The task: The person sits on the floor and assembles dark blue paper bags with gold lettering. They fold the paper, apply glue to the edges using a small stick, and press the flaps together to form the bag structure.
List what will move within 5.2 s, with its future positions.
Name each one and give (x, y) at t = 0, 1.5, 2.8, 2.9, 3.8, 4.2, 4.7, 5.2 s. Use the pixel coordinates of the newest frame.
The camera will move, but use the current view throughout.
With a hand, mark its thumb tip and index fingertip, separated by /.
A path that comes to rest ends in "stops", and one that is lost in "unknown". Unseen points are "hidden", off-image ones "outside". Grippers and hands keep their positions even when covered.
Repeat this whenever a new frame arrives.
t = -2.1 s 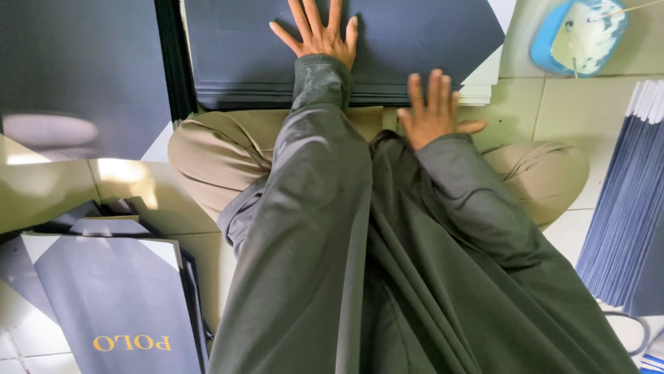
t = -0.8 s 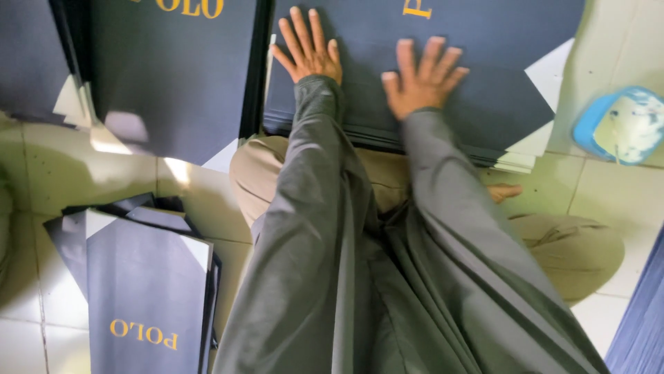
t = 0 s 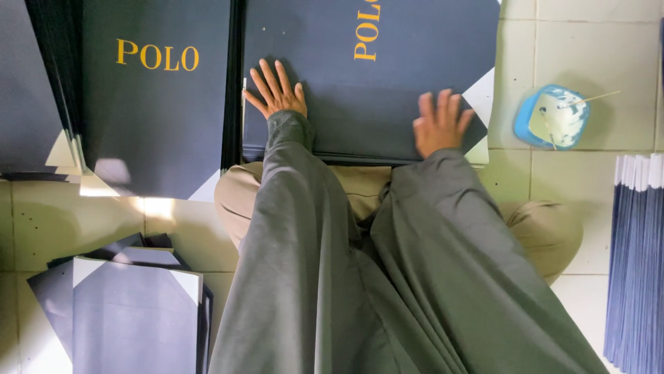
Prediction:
dark blue POLO paper bag: (368, 68) (370, 28) (373, 63) (379, 57) (364, 104) (355, 93) (373, 76) (382, 53)
left hand: (300, 82)/(277, 60) (255, 100)/(252, 104) (253, 36)/(246, 38) (250, 33)/(248, 39) (165, 112)/(177, 114) (156, 98)/(162, 86) (231, 44)/(194, 2) outside/(319, 14)

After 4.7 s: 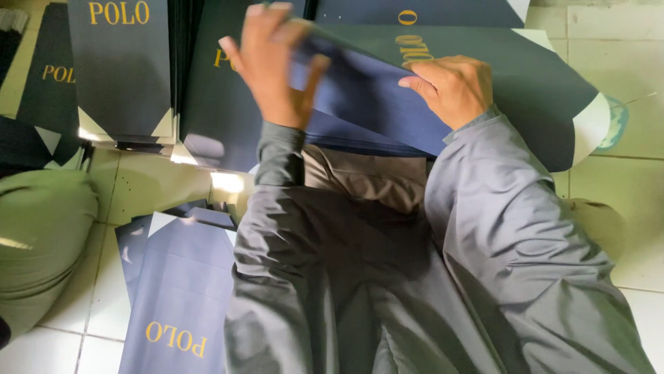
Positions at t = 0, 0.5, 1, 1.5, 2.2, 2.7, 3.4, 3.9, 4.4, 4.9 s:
dark blue POLO paper bag: (425, 88) (433, 75) (432, 75) (426, 75) (407, 85) (435, 43) (454, 62) (410, 104) (401, 125) (400, 132)
left hand: (321, 62)/(304, 32) (389, 36)/(385, 46) (389, 34)/(386, 46) (391, 40)/(390, 49) (284, 21)/(286, 37) unknown
right hand: (397, 82)/(409, 70) (468, 67)/(475, 65) (606, 92)/(611, 97) (469, 57)/(471, 67) (493, 66)/(482, 72) (500, 0)/(494, 11) (545, 88)/(542, 86) (419, 167)/(434, 167) (414, 205)/(423, 218) (416, 221)/(433, 236)

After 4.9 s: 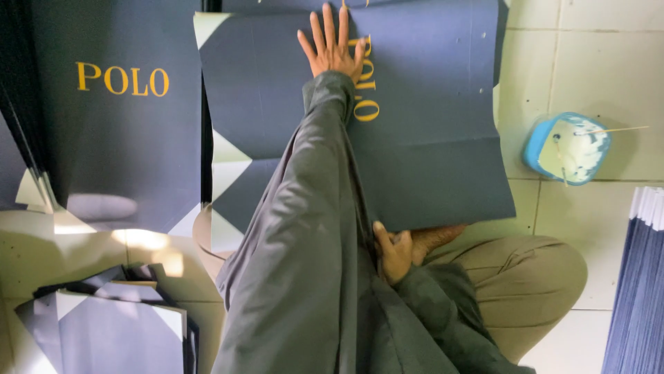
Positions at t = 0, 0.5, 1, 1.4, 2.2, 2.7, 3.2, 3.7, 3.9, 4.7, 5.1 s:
dark blue POLO paper bag: (358, 119) (373, 154) (366, 154) (370, 158) (378, 166) (372, 163) (371, 164) (379, 169) (373, 162) (367, 141) (374, 70)
left hand: (364, 44)/(344, 12) (375, 79)/(355, 47) (363, 80)/(354, 52) (305, 89)/(296, 60) (283, 95)/(267, 71) (270, 98)/(255, 75) (266, 95)/(251, 70) (274, 97)/(265, 75) (276, 93)/(259, 67) (231, 156)/(225, 150) (239, 94)/(228, 88)
right hand: (380, 226)/(398, 241) (396, 262)/(393, 270) (371, 90)/(368, 66) (434, 62)/(441, 43) (339, 92)/(353, 64) (341, 89)/(335, 66) (469, 58)/(488, 35) (276, 120)/(274, 91) (336, 123)/(334, 101) (509, 140)/(513, 139) (505, 81)/(516, 73)

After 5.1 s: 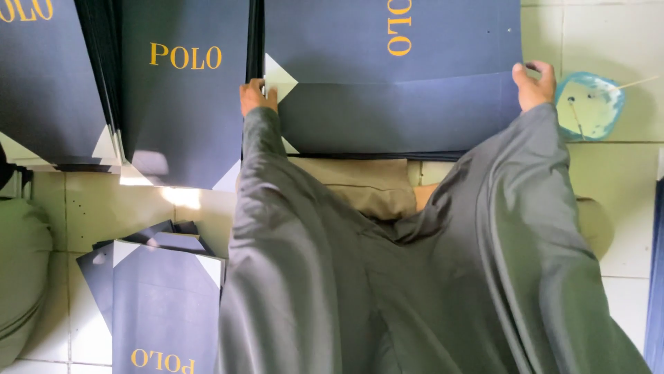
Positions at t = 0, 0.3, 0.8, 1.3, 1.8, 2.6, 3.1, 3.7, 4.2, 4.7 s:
dark blue POLO paper bag: (392, 62) (395, 68) (388, 69) (380, 67) (383, 63) (383, 67) (384, 74) (381, 77) (384, 79) (385, 84)
left hand: (272, 88)/(263, 84) (270, 85)/(269, 86) (263, 78)/(262, 78) (256, 75)/(254, 74) (350, 116)/(348, 117) (343, 108)/(346, 108) (343, 111)/(348, 113) (345, 120)/(326, 85) (344, 122)/(328, 88) (344, 123)/(329, 90)
right hand: (516, 67)/(527, 61) (513, 81)/(537, 53) (518, 69)/(523, 52) (396, 61)/(384, 58) (383, 50)/(371, 49) (373, 109)/(360, 101) (371, 111)/(359, 107) (363, 115)/(353, 109) (362, 116)/(351, 112) (419, 119)/(407, 113)

